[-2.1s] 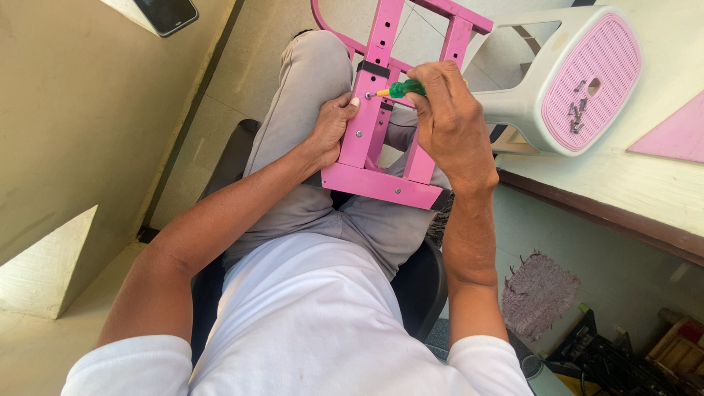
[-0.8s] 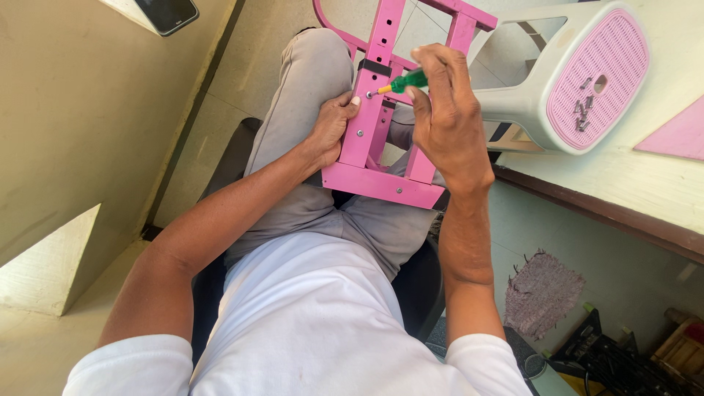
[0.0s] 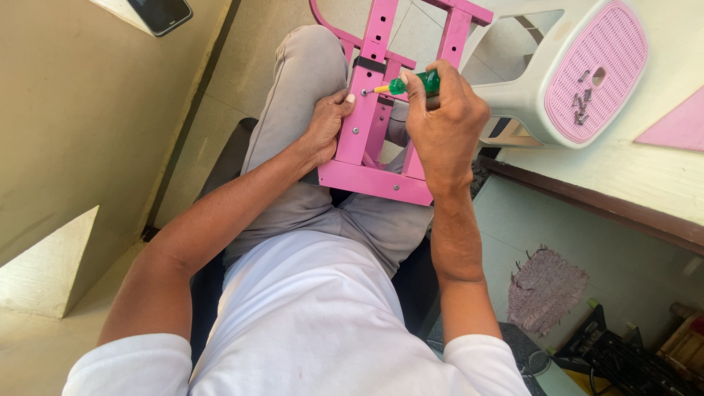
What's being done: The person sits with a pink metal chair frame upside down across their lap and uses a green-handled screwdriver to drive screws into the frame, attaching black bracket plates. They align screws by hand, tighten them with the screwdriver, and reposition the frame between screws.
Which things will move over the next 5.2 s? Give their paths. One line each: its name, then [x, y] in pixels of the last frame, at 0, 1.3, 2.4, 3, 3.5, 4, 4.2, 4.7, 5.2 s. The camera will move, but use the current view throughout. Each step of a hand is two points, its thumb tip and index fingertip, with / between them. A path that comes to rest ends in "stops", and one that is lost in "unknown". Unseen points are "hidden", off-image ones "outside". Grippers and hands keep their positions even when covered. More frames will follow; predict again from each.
right hand: [402, 72]/[421, 76] [384, 80]/[389, 58] [392, 86]/[397, 62] [382, 93]/[386, 70] [384, 95]/[388, 70] [374, 87]/[387, 63] [380, 72]/[400, 49] [393, 91]/[396, 73] [372, 84]/[388, 63]

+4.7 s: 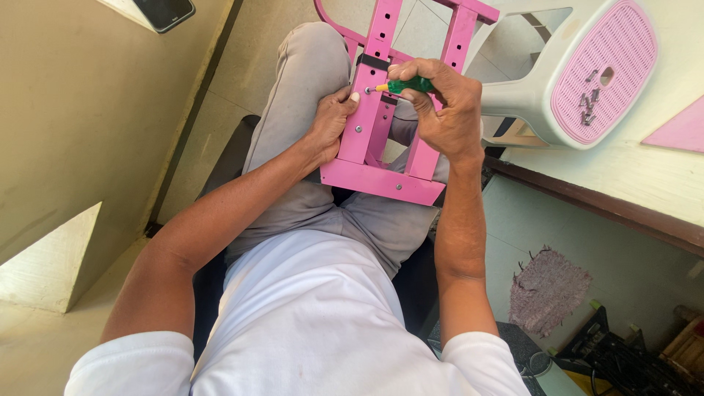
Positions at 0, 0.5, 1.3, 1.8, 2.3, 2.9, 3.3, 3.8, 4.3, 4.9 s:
green-handled screwdriver: [400, 86] [398, 80] [403, 80] [398, 94] [406, 80] [396, 86] [408, 87] [557, 110] [656, 121] [604, 72]
left hand: [359, 94]/[371, 89] [358, 96]/[371, 90] [359, 96]/[372, 90] [359, 97]/[371, 91] [360, 97]/[371, 90] [360, 96]/[371, 89] [358, 96]/[369, 91] [366, 103]/[373, 92] [366, 91]/[359, 88] [377, 95]/[364, 94]
right hand: [398, 90]/[401, 73] [377, 83]/[393, 62] [392, 76]/[416, 56] [389, 96]/[397, 78] [394, 79]/[420, 53] [383, 90]/[401, 65] [400, 81]/[429, 62] [601, 125]/[633, 107] [648, 100]/[651, 102] [598, 66]/[607, 75]

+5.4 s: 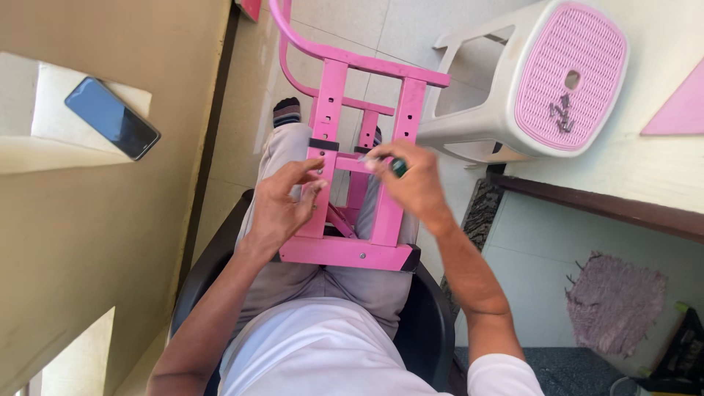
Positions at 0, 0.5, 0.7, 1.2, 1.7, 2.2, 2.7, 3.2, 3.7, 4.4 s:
green-handled screwdriver: [398, 167] [351, 201] [357, 195] [351, 192] [333, 208] [338, 201] [349, 198] [364, 160] [346, 156] [345, 158]
silver screw: [364, 160] [322, 185] [318, 186] [312, 186] [310, 183] [306, 183] [306, 181] [311, 167] [306, 142] [306, 140]
small metal nut: hidden hidden [310, 185] [306, 184] [304, 183] [301, 181] [304, 180] [290, 166] [292, 143] hidden
left hand: [321, 184]/[320, 161] [319, 186]/[328, 180] [307, 188]/[313, 178] [302, 190]/[305, 178] [305, 182]/[316, 183] [299, 186]/[304, 174] [299, 179]/[308, 174] [281, 163]/[294, 166] [289, 141]/[296, 137] [302, 126]/[309, 129]
right hand: [368, 165]/[372, 157] [324, 193]/[324, 180] [323, 183]/[327, 172] [315, 189]/[318, 180] [325, 191]/[308, 180] [305, 188]/[310, 179] [317, 186]/[307, 177] [330, 168]/[317, 161] [314, 146]/[311, 132] [313, 150]/[303, 138]

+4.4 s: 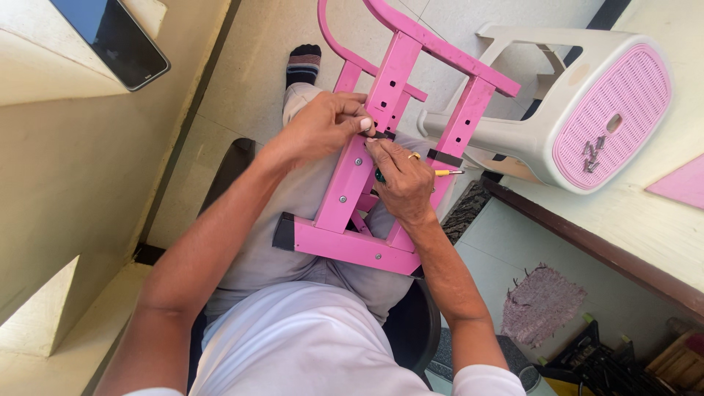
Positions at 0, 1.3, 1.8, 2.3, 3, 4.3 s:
green-handled screwdriver: [408, 173] [405, 170] [405, 174] [402, 173] [400, 176] [402, 160]
left hand: [370, 124]/[375, 128] [367, 117]/[365, 127] [365, 116]/[365, 126] [364, 116]/[365, 126] [363, 118]/[364, 127] [362, 112]/[364, 124]
right hand: [371, 152]/[368, 139] [369, 148]/[365, 135] [367, 150]/[368, 140] [362, 149]/[366, 139] [367, 150]/[366, 141] [374, 148]/[384, 143]

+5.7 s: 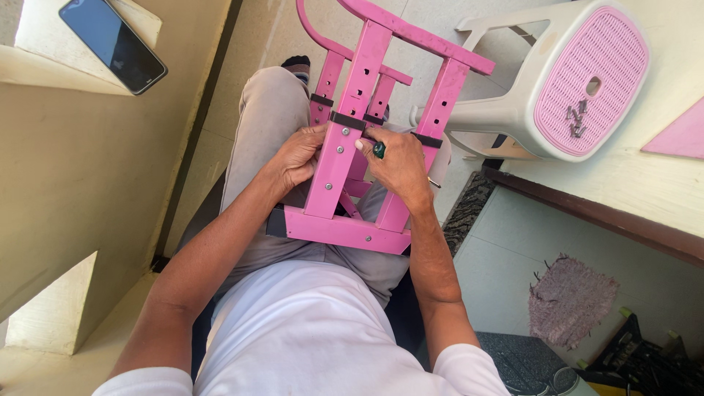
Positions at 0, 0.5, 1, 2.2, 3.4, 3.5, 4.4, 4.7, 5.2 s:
green-handled screwdriver: [389, 156] [391, 159] [390, 156] [382, 146] [382, 140] [385, 138] [372, 80] [430, 123] [379, 145]
left hand: [336, 131]/[347, 128] [325, 122]/[339, 129] [335, 130]/[347, 136] [338, 122]/[350, 129] [345, 126]/[352, 131] stops
right hand: [355, 144]/[363, 131] [358, 148]/[365, 136] [358, 145]/[366, 133] [445, 147]/[412, 165] [441, 134]/[411, 141] [438, 130]/[412, 133] [340, 71]/[344, 80] [437, 115]/[427, 113] [382, 154]/[400, 137]

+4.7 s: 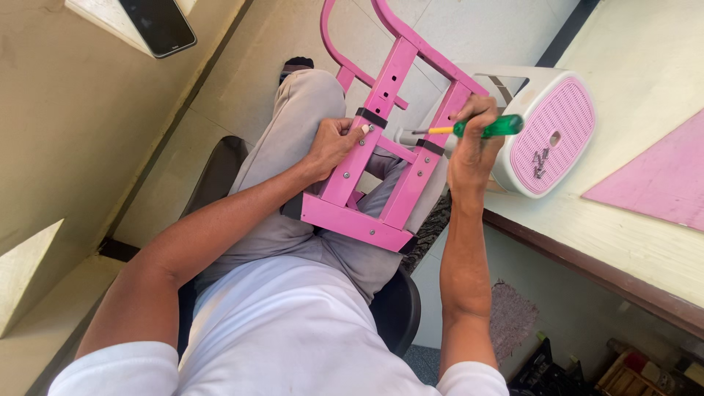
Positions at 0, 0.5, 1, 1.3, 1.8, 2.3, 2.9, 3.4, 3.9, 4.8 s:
green-handled screwdriver: [468, 129] [422, 140] [418, 146] [419, 147] [420, 145] [417, 145] [404, 137] [407, 133] [408, 133] [413, 135]
right hand: [481, 122]/[461, 121] [425, 147]/[440, 136] [418, 151]/[437, 145] [420, 152]/[440, 147] [424, 145]/[447, 144] [413, 147]/[435, 142] [409, 147]/[411, 136] [413, 136]/[420, 107] [409, 141]/[427, 112] [423, 146]/[430, 111]

